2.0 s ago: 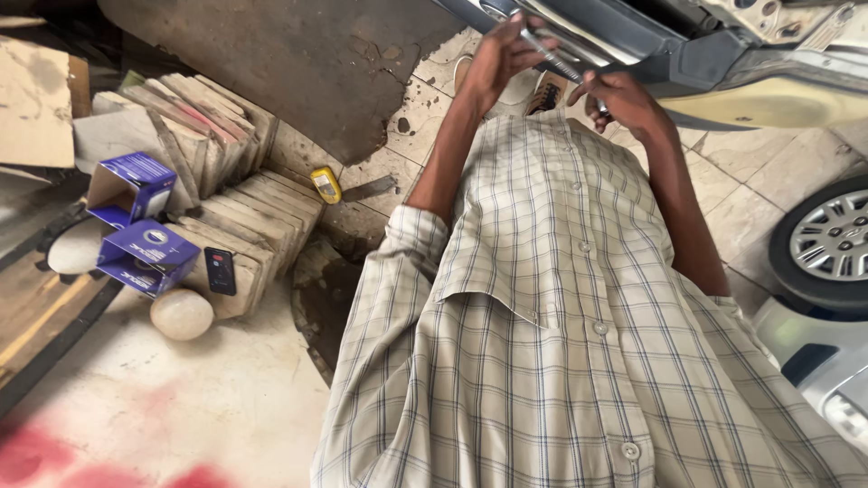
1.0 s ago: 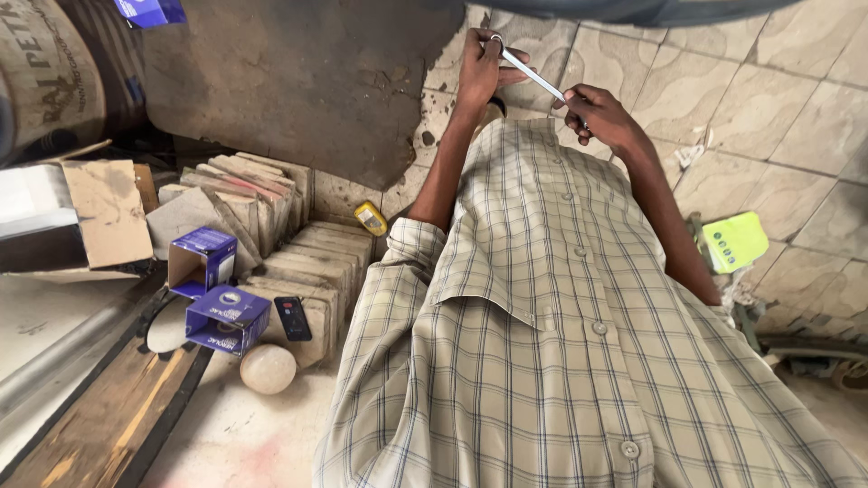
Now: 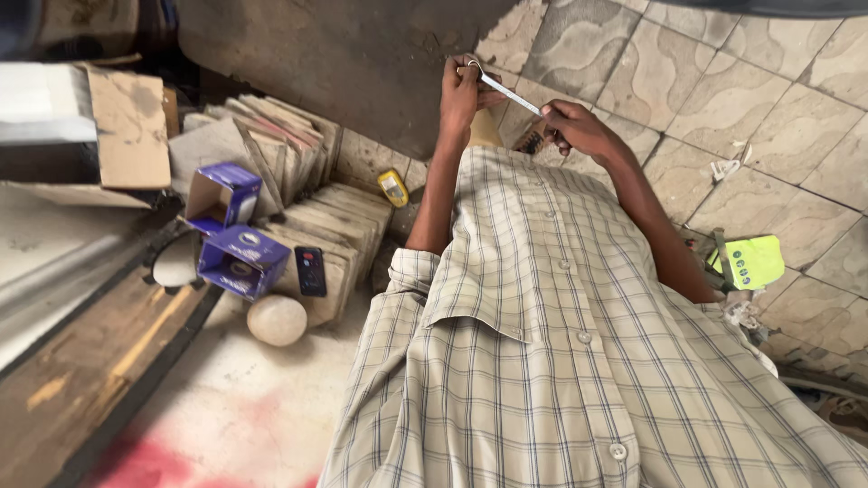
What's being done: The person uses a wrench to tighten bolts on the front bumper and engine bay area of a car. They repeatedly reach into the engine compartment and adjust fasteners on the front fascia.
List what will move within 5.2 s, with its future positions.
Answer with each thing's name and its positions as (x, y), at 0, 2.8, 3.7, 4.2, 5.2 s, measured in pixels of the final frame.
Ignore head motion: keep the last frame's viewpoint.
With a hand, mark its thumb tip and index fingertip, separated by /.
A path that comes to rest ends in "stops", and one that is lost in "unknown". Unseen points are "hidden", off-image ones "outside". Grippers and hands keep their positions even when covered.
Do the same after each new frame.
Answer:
silver offset ring wrench: (513, 96) outside (457, 42) (519, 112) (532, 188)
right hand: (543, 108)/(540, 121) outside (493, 48)/(484, 56) (559, 108)/(548, 113) (569, 180)/(554, 184)

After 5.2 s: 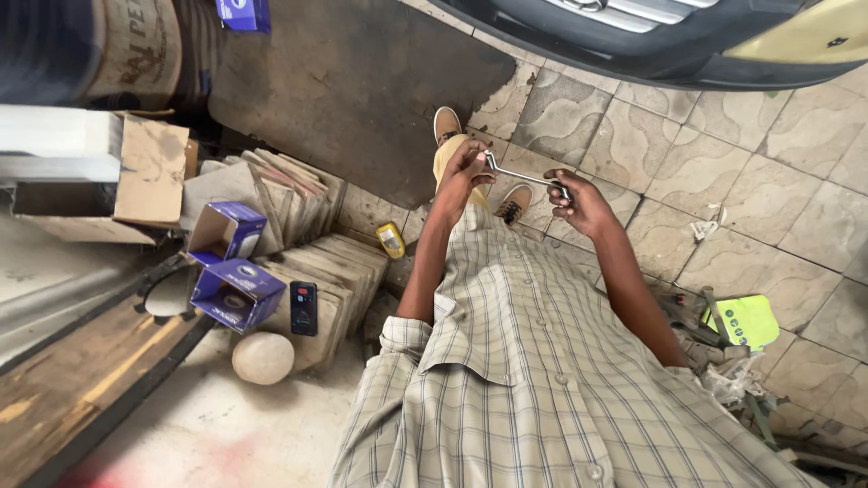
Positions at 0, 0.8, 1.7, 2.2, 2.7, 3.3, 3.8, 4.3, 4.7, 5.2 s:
silver offset ring wrench: (525, 178) (503, 57) (558, 51) (643, 30) (656, 17) outside outside outside (742, 3) outside
left hand: (482, 154)/(488, 150) (474, 26)/(476, 35) (518, 23)/(528, 19) (616, 27)/(602, 18) (611, 15)/(608, 4) outside outside outside outside outside
right hand: (560, 172)/(547, 179) (532, 77)/(529, 74) (567, 81)/(562, 88) (654, 66)/(646, 79) (671, 43)/(660, 60) (641, 20)/(631, 39) outside/(620, 5) (725, 18)/(708, 28) (737, 28)/(720, 36) outside

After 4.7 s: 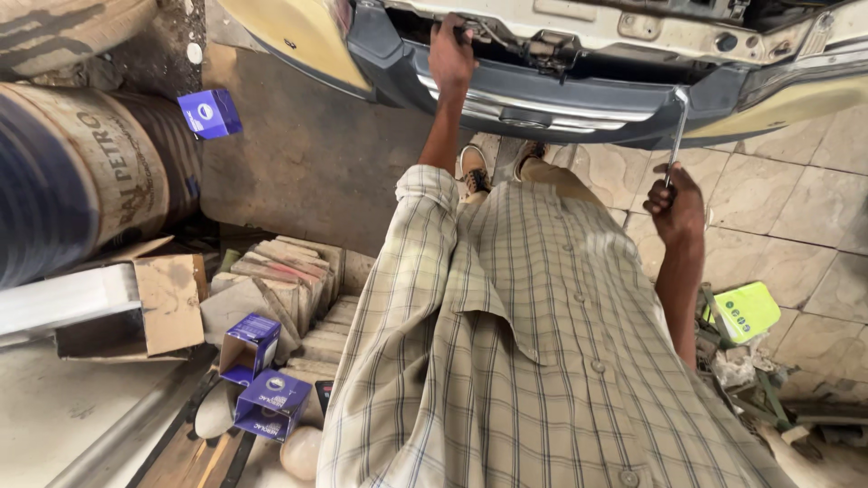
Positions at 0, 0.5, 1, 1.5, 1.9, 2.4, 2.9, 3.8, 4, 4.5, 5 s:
silver offset ring wrench: (677, 138) (704, 105) (717, 134) (704, 164) (708, 165) (732, 177) (683, 154) (581, 112) (589, 126) (663, 163) (722, 152)
left hand: (469, 26)/(460, 16) (449, 41)/(449, 28) (473, 114)/(467, 104) (509, 100)/(485, 72) (553, 66)/(539, 66) (532, 67)/(519, 59) (515, 64)/(509, 69) (539, 57)/(522, 53) (544, 61)/(528, 48) (552, 50)/(532, 37) (559, 28)/(546, 24)
right hand: (676, 161)/(662, 169) (704, 133)/(690, 141) (713, 158)/(692, 165) (699, 190)/(682, 193) (707, 190)/(688, 193) (733, 198)/(712, 204) (688, 175)/(668, 184) (589, 130)/(574, 142) (596, 145)/(580, 157) (662, 181)/(643, 182) (721, 162)/(709, 167)

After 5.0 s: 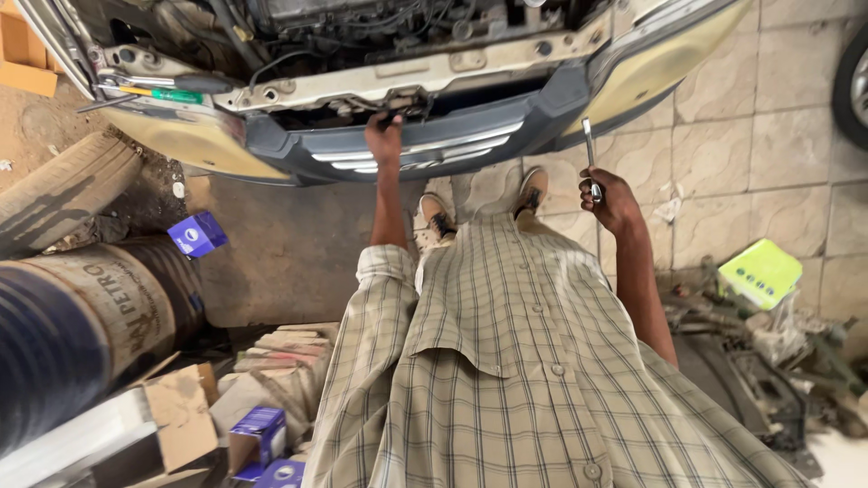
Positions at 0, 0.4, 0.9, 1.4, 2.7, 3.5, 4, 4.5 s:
silver offset ring wrench: (591, 159) (648, 144) (662, 130) (693, 78) (576, 23) (478, 59) (390, 37) outside
left hand: (400, 100)/(389, 100) (404, 103)/(379, 100) (403, 110)/(382, 111) (391, 127)/(378, 126) (390, 116)/(372, 115) (367, 184)/(341, 185) (270, 102)/(242, 87) (348, 79)/(332, 53)
right hand: (594, 168)/(587, 175) (648, 145)/(640, 153) (652, 139)/(644, 142) (650, 104)/(655, 99) (563, 58)/(556, 59) (484, 89)/(477, 93) (397, 46)/(396, 58) (385, 4)/(382, 8)

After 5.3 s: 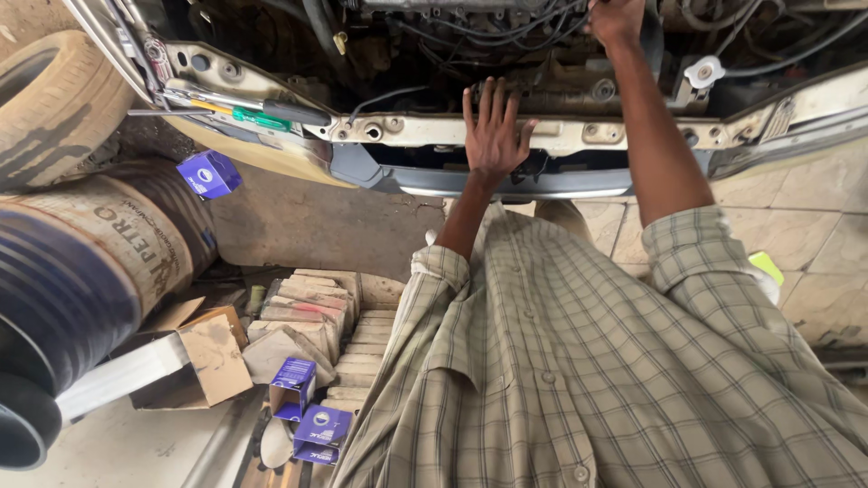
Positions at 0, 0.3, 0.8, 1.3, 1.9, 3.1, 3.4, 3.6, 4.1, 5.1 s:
silver offset ring wrench: outside outside outside outside outside (610, 185) (586, 243) (600, 247) (630, 268) (689, 363)
left hand: (534, 117)/(514, 91) (535, 104)/(513, 81) (539, 94)/(515, 71) (541, 85)/(519, 63) (546, 72)/(515, 49) (472, 247)/(444, 242) (522, 263)/(521, 248) (563, 281)/(565, 276) (578, 304)/(579, 297) (627, 377)/(632, 376)
right hand: outside outside outside outside outside (608, 225)/(601, 223) (565, 278)/(559, 272) (575, 285)/(572, 278) (591, 293)/(588, 287) (674, 395)/(646, 374)

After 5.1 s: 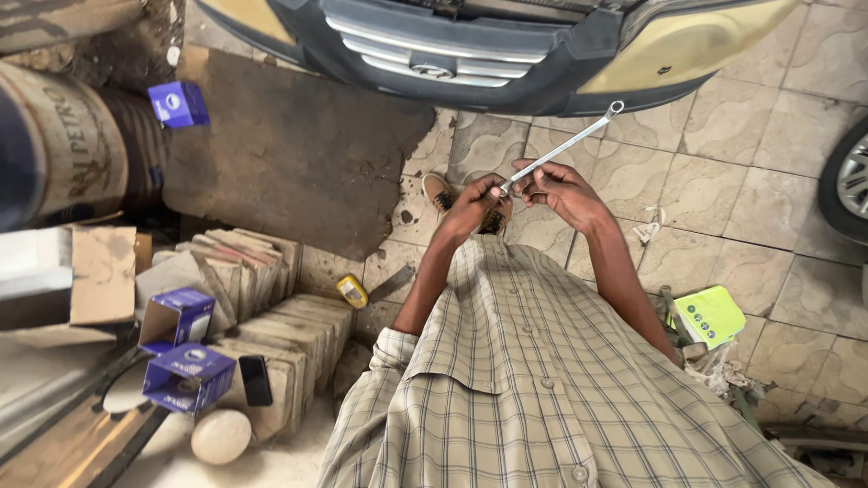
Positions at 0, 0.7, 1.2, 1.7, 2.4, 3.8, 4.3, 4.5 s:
silver offset ring wrench: (559, 149) (516, 163) (460, 161) (551, 137) (562, 68) (476, 83) (452, 82) (458, 89)
left hand: (501, 188)/(508, 192) (464, 203)/(469, 207) (436, 219)/(435, 220) (410, 160)/(415, 156) (413, 15)/outside (411, 24)/(397, 11) stops
right hand: (536, 172)/(515, 166) (487, 191)/(472, 182) (431, 205)/(425, 193) (516, 161)/(515, 152) (543, 99)/(537, 94) (491, 106)/(485, 112) (471, 98)/(466, 103) (478, 110)/(474, 109)

